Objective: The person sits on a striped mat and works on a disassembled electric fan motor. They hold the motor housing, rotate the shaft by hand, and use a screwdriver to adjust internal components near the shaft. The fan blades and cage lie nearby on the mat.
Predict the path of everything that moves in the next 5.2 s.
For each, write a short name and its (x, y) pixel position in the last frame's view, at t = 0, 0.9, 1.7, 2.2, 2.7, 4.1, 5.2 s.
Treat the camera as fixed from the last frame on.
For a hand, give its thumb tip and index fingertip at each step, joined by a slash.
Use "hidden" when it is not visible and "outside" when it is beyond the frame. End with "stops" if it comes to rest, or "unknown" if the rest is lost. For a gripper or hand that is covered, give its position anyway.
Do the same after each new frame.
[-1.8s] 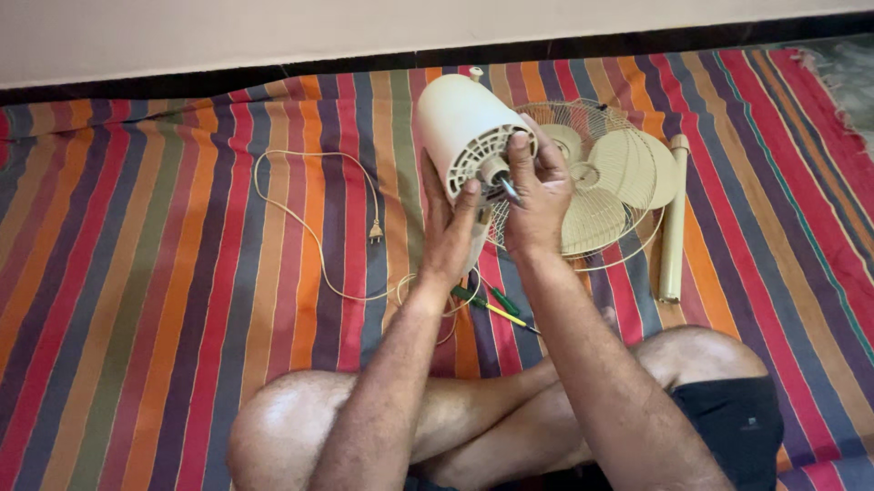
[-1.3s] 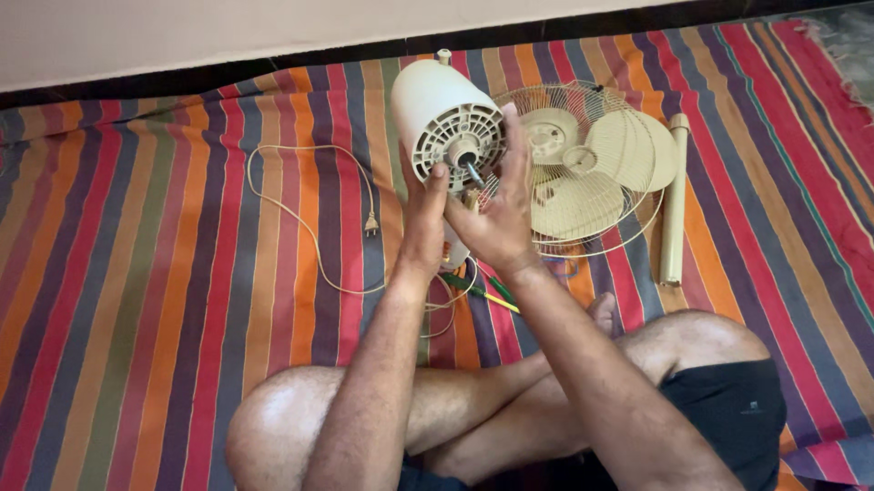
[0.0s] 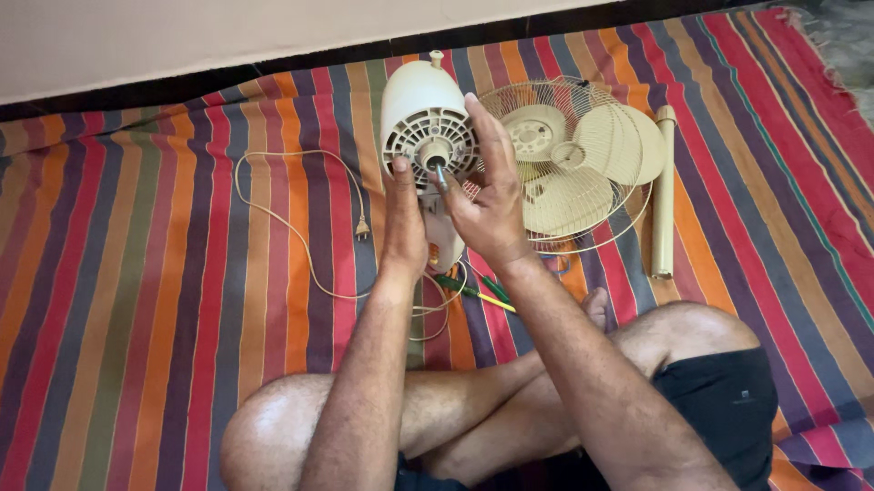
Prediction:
left hand: (394, 165)/(404, 135) (421, 173)/(416, 146) (415, 173)/(401, 140) (423, 175)/(427, 160) (421, 178)/(425, 158) (419, 175)/(430, 156) (415, 171)/(433, 158)
right hand: (441, 175)/(473, 100) (451, 179)/(490, 94) (452, 167)/(448, 151) (446, 188)/(446, 169) (451, 189)/(451, 174) (465, 126)/(464, 106) (491, 157)/(485, 141)

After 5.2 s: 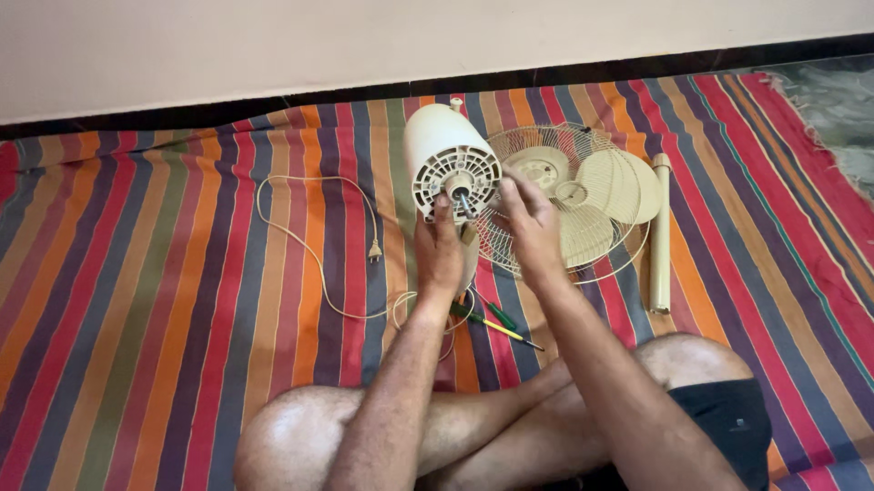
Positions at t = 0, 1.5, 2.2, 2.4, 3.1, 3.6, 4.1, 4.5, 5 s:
cream fan motor housing: (451, 162) (427, 159) (431, 159) (431, 159) (440, 161) (433, 165) (435, 158) (437, 162) (440, 165)
yellow-shafted screwdriver with green handle: (492, 325) (485, 322) (525, 299) (555, 297) (567, 289) (516, 337) (535, 281) (536, 335) (538, 252)
left hand: (439, 198)/(453, 187) (423, 200)/(429, 182) (426, 198)/(432, 179) (426, 196)/(427, 177) (434, 201)/(439, 184) (427, 202)/(437, 188) (431, 200)/(431, 191) (435, 199)/(435, 187) (435, 207)/(441, 191)
right hand: (509, 189)/(502, 174) (502, 337)/(508, 326) (545, 306)/(546, 299) (586, 312)/(583, 301) (629, 309)/(623, 291) (497, 312)/(500, 300) (531, 268)/(520, 255) (526, 337)/(516, 303) (549, 296)/(545, 256)

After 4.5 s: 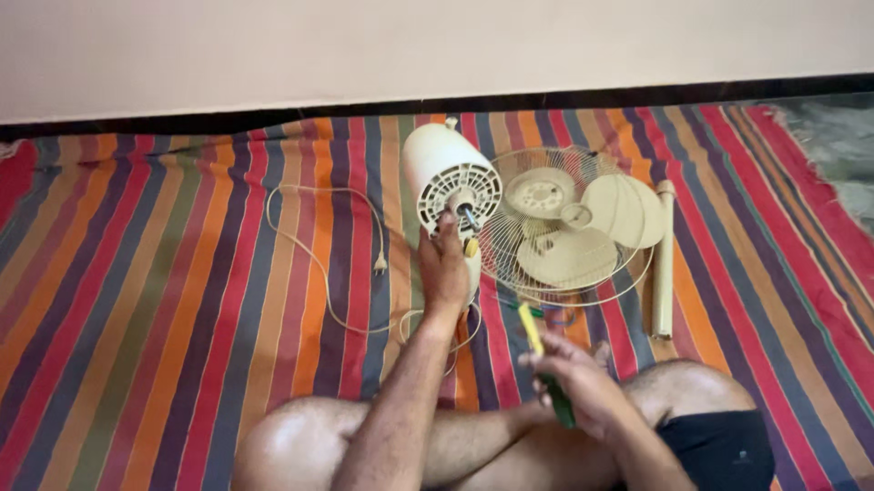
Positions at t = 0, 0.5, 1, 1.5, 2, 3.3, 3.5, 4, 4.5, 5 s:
yellow-shafted screwdriver with green handle: (541, 356) (547, 273) (527, 270) (520, 266) (520, 265) (513, 266) stops
right hand: (531, 357)/(522, 322) (557, 317)/(554, 277) (532, 308)/(536, 269) (525, 300)/(524, 263) (524, 297)/(525, 260) (519, 288)/(521, 261) (522, 286)/(528, 258) (516, 285)/(511, 264) (516, 285)/(522, 261) (511, 291)/(513, 254)

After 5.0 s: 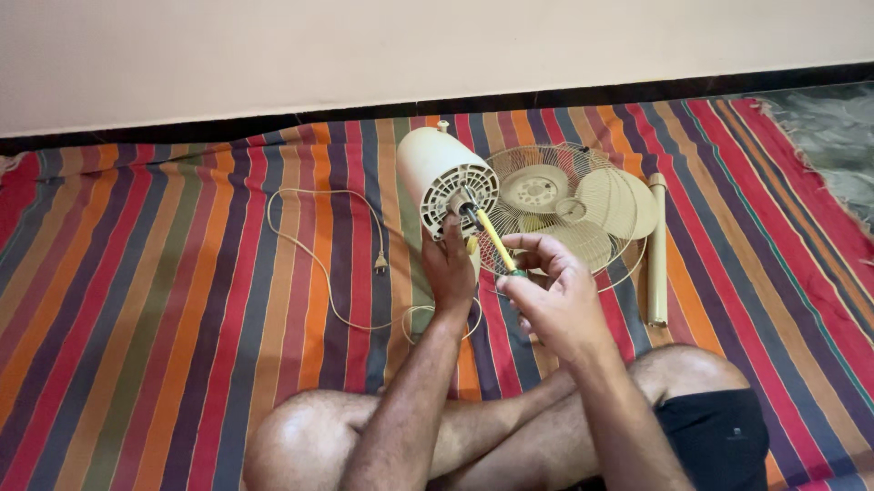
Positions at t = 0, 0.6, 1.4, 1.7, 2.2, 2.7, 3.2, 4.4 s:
yellow-shafted screwdriver with green handle: (504, 254) (512, 236) (513, 241) (509, 234) (527, 245) (520, 280) (495, 271) (500, 271)
right hand: (504, 280)/(504, 244) (522, 259)/(519, 235) (519, 240)/(508, 228) (516, 260)/(513, 230) (539, 251)/(522, 231) (533, 307)/(525, 276) (504, 296)/(501, 269) (506, 296)/(507, 264)

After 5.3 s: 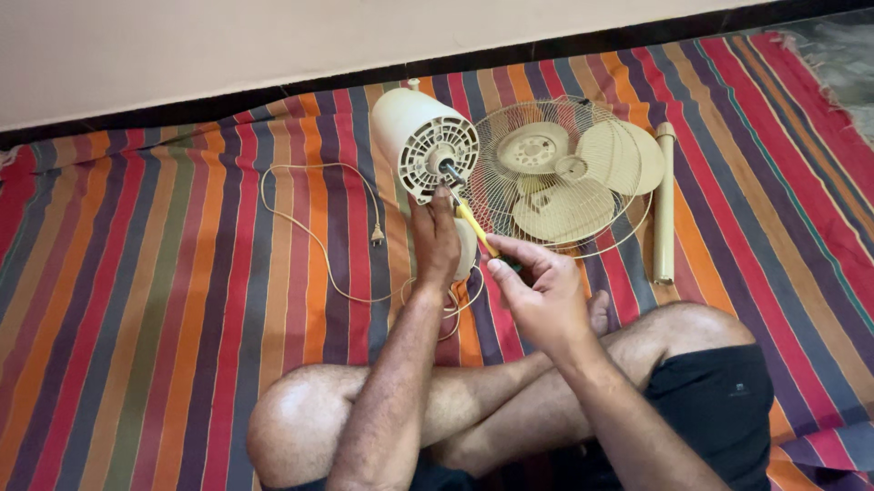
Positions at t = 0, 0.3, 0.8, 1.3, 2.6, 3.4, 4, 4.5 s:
yellow-shafted screwdriver with green handle: (486, 241) (492, 248) (494, 256) (491, 255) (490, 255) (499, 252) (484, 248) (491, 258)
right hand: (490, 262)/(485, 237) (502, 254)/(492, 237) (510, 253)/(490, 238) (505, 249)/(484, 240) (500, 250)/(482, 239) (514, 243)/(491, 236) (495, 259)/(483, 247) (488, 266)/(484, 244)

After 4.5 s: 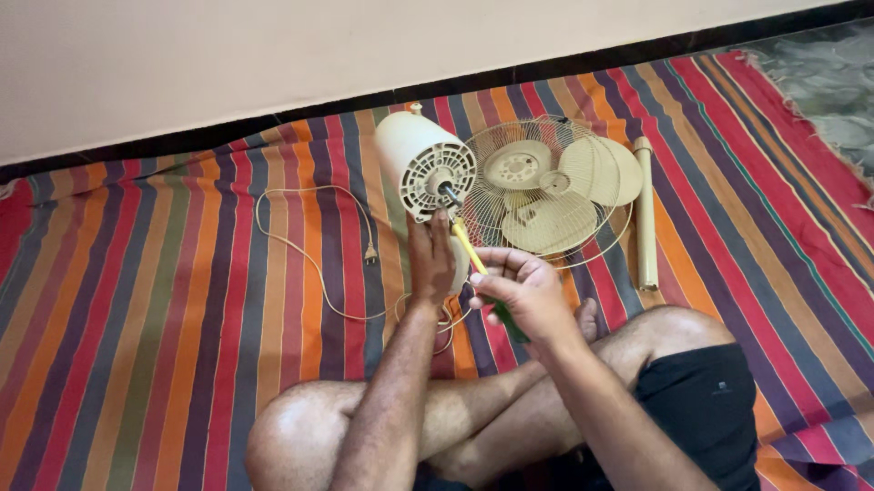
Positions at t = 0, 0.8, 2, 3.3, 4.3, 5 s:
cream fan motor housing: (426, 164) (420, 166) (434, 168) (458, 179) (437, 184) (425, 185)
yellow-shafted screwdriver with green handle: (481, 269) (478, 267) (501, 178) (505, 207) (484, 202) (524, 244)
left hand: (439, 213)/(432, 191) (438, 216)/(428, 197) (407, 204)/(425, 187) (420, 196)/(405, 162) (452, 230)/(378, 154) (432, 227)/(362, 151)
right hand: (477, 276)/(474, 255) (478, 269)/(468, 251) (470, 184)/(473, 169) (431, 243)/(519, 179) (428, 236)/(498, 167) (535, 249)/(523, 223)

